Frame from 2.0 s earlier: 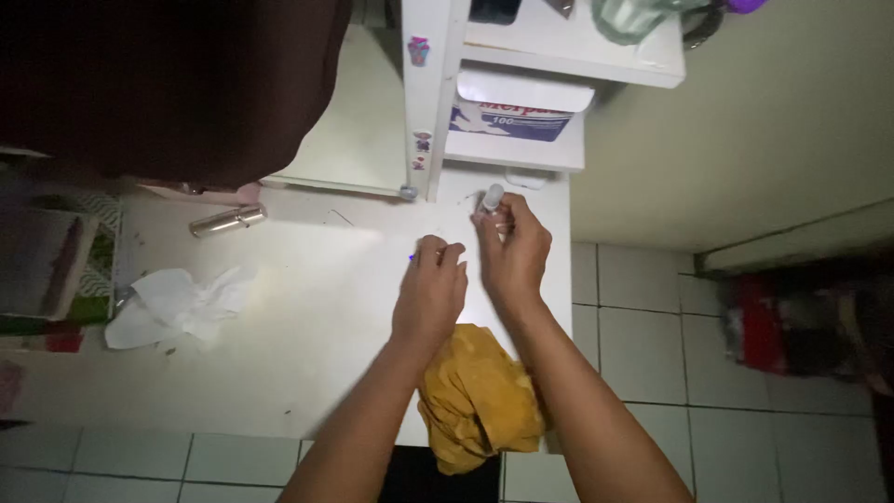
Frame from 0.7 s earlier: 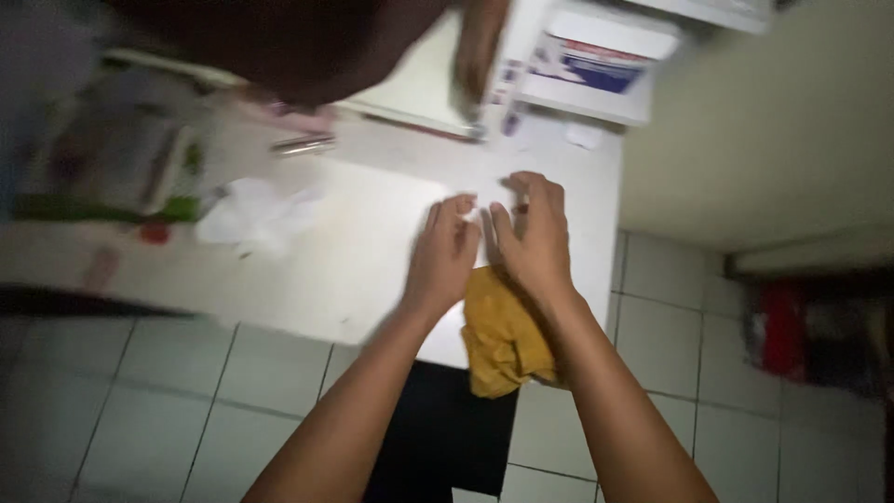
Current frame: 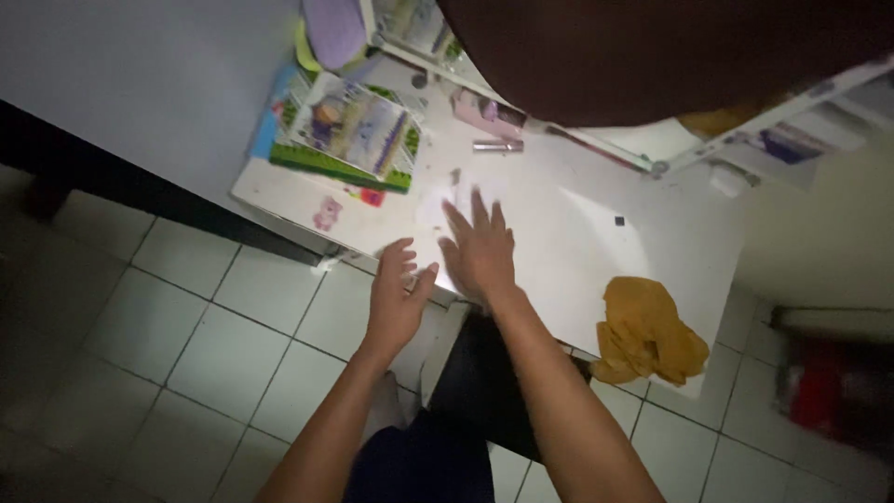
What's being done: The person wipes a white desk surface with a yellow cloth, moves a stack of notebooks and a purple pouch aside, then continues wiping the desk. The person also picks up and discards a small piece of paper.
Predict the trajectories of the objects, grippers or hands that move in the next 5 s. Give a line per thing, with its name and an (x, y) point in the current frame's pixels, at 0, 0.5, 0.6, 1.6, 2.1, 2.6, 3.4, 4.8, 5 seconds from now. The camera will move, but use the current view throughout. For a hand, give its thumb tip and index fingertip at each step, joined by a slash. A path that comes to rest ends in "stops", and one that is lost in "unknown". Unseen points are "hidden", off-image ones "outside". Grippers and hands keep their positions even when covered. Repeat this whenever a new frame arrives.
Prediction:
crumpled white paper: (458, 207) (415, 273) (401, 279) (130, 409) outside outside outside outside outside
left hand: (432, 261)/(410, 238) (405, 285)/(402, 244) (399, 286)/(401, 252) (78, 432)/(78, 378) outside outside outside outside/(273, 458) (270, 475)/(274, 411)
right hand: (445, 239)/(444, 203) (424, 286)/(415, 281) (411, 294)/(399, 287) (167, 384)/(184, 342) (11, 343)/(15, 307) (25, 310)/(37, 280) (17, 326)/(14, 303) outside outside

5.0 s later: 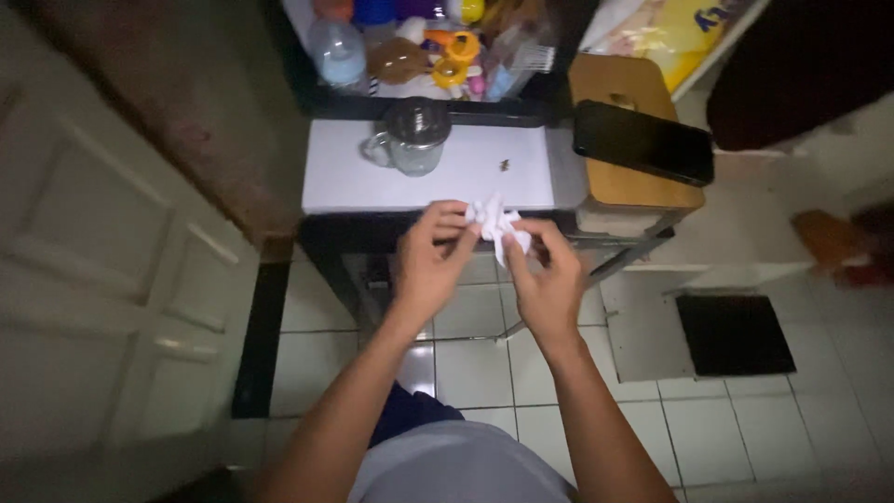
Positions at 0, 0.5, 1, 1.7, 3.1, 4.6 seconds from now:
crumpled white paper: (496, 226) (472, 100) (454, 129) (454, 129) hidden hidden
stack of notebooks: (429, 121) (429, 121) (429, 121) (429, 121) (429, 121) (569, 206)
left hand: (479, 230)/(468, 209) (444, 195)/(448, 173) (459, 212)/(467, 184) (616, 378)/(636, 350) (560, 280)/(539, 254) (534, 240)/(489, 227)
right hand: (506, 236)/(509, 225) (458, 176)/(476, 145) (465, 208)/(485, 174) (630, 378)/(647, 362) (614, 316)/(622, 300) (586, 234)/(604, 230)

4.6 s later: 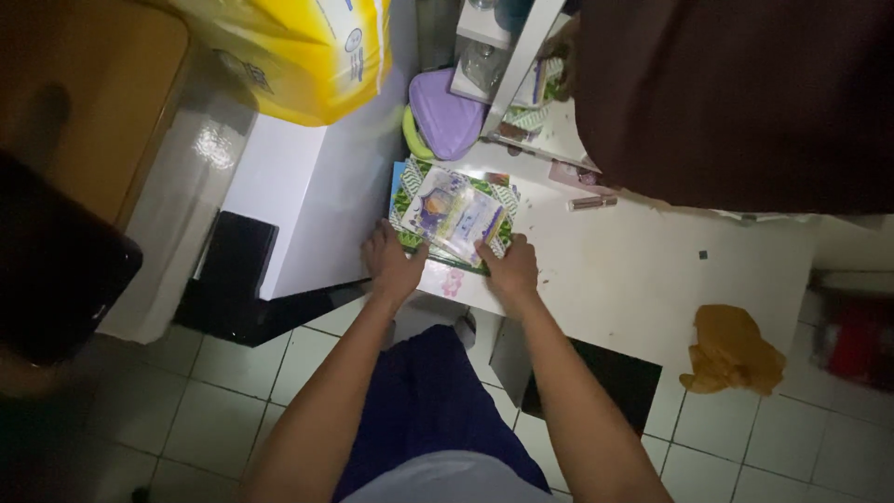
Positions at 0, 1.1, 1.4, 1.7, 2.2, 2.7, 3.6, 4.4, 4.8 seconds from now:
stack of notebooks: (453, 214) (460, 222) (451, 228) (447, 236) (480, 231) (480, 234) (413, 214) (389, 205) (390, 207)
left hand: (424, 242)/(384, 221) (412, 248)/(384, 228) (443, 249)/(430, 263) (441, 251)/(420, 239) (468, 252)/(438, 212) (455, 258)/(437, 243) (412, 244)/(397, 269) (408, 256)/(384, 265) (418, 263)/(396, 274)
right hand: (473, 246)/(504, 242) (471, 227)/(521, 231) (448, 238)/(471, 246) (465, 249)/(498, 270) (487, 243)/(507, 220) (486, 252)/(508, 215) (436, 220)/(441, 183) (417, 216)/(414, 153) (422, 215)/(436, 163)

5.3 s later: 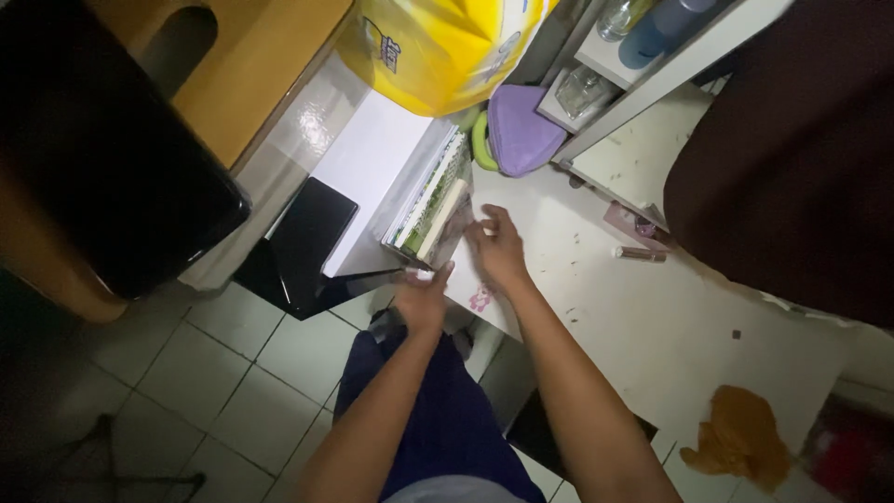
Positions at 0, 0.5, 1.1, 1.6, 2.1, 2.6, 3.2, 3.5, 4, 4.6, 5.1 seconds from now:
purple pouch with green trim: (520, 130) (520, 130) (535, 150) (538, 143) (542, 146) (546, 144) (552, 143) (566, 167) (606, 263) (651, 340) (686, 365)
slim dark makeup case: hidden hidden hidden hidden (535, 105) (535, 105) (517, 121) (519, 140) (550, 246) (571, 315) (582, 323)
left hand: (450, 263)/(434, 285) (505, 254)/(494, 266) (522, 233)/(489, 216) (540, 190)/(505, 175) (537, 190)/(506, 176) (529, 187)/(503, 177) (549, 147)/(514, 125) (527, 148)/(507, 132) (545, 233)/(552, 220) (571, 323)/(571, 310) (617, 348)/(593, 309)
right hand: (474, 224)/(484, 210) (531, 162)/(533, 149) (544, 196)/(539, 185) (529, 182)/(540, 192) (524, 189)/(536, 187) (524, 184)/(552, 166) (530, 196)/(554, 178) (539, 215)/(566, 185) (571, 311)/(599, 273) (600, 361)/(622, 307) (587, 389)/(634, 315)

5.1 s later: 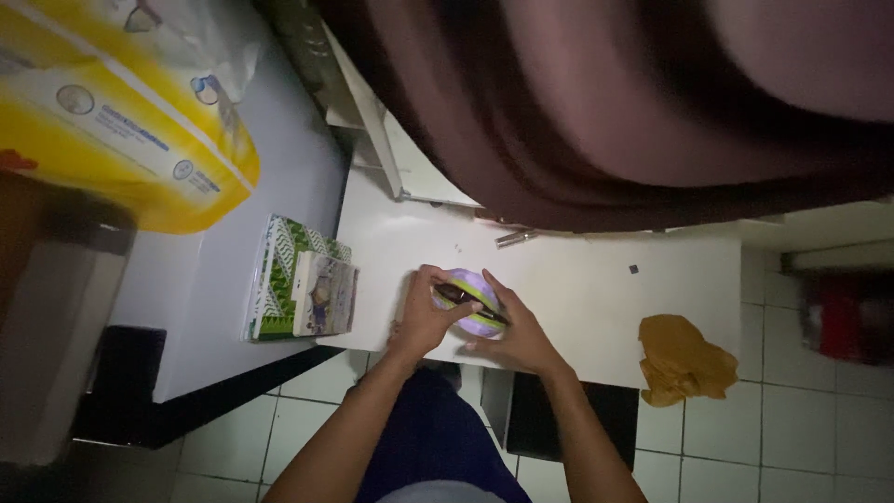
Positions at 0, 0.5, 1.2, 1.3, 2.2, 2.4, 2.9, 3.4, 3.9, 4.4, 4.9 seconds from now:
purple pouch with green trim: (471, 302) (487, 276) (487, 281) (486, 280) (480, 279) (481, 279) (486, 292) (491, 294) (480, 292) (475, 290) (472, 296)
slim dark makeup case: (454, 293) (470, 252) (471, 260) (470, 259) (467, 256) (466, 256) (469, 259) (473, 262) (461, 263) stops
left hand: (476, 303)/(448, 281) (497, 301)/(461, 266) (500, 288)/(453, 261) (499, 295)/(453, 263) (468, 293)/(451, 273) (465, 294)/(449, 273) (499, 266)/(478, 258) (482, 267)/(473, 276) (463, 270)/(456, 278) (454, 273)/(450, 273) (463, 291)/(451, 257)
right hand: (464, 346)/(484, 269) (481, 323)/(504, 280) (499, 286)/(505, 287) (501, 284)/(509, 288) (507, 275)/(510, 245) (509, 279)/(513, 249) (497, 280)/(510, 249) (504, 261)/(510, 242) (479, 265)/(489, 249) (489, 257)/(497, 246) (492, 268)/(492, 266)

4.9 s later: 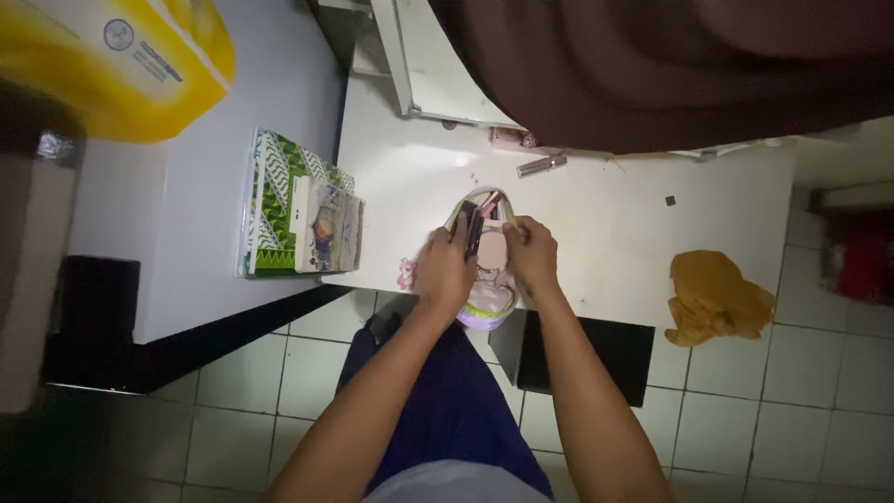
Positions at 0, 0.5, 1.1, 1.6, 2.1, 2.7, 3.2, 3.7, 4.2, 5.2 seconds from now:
left hand: (475, 257)/(463, 216) (483, 251)/(466, 248) (504, 266)/(469, 257) (481, 256)/(449, 253) (481, 238)/(457, 239) (485, 230)/(464, 216) (477, 239)/(496, 222) (490, 229)/(494, 223) (481, 235)/(476, 248) (493, 239)/(485, 247)
right hand: (507, 228)/(506, 225) (528, 240)/(519, 234) (505, 245)/(509, 244) (505, 255)/(524, 229) (507, 270)/(530, 230) (467, 296)/(491, 243) (484, 275)/(511, 233) (494, 263)/(515, 231) (503, 268)/(509, 240) (486, 274)/(505, 247)

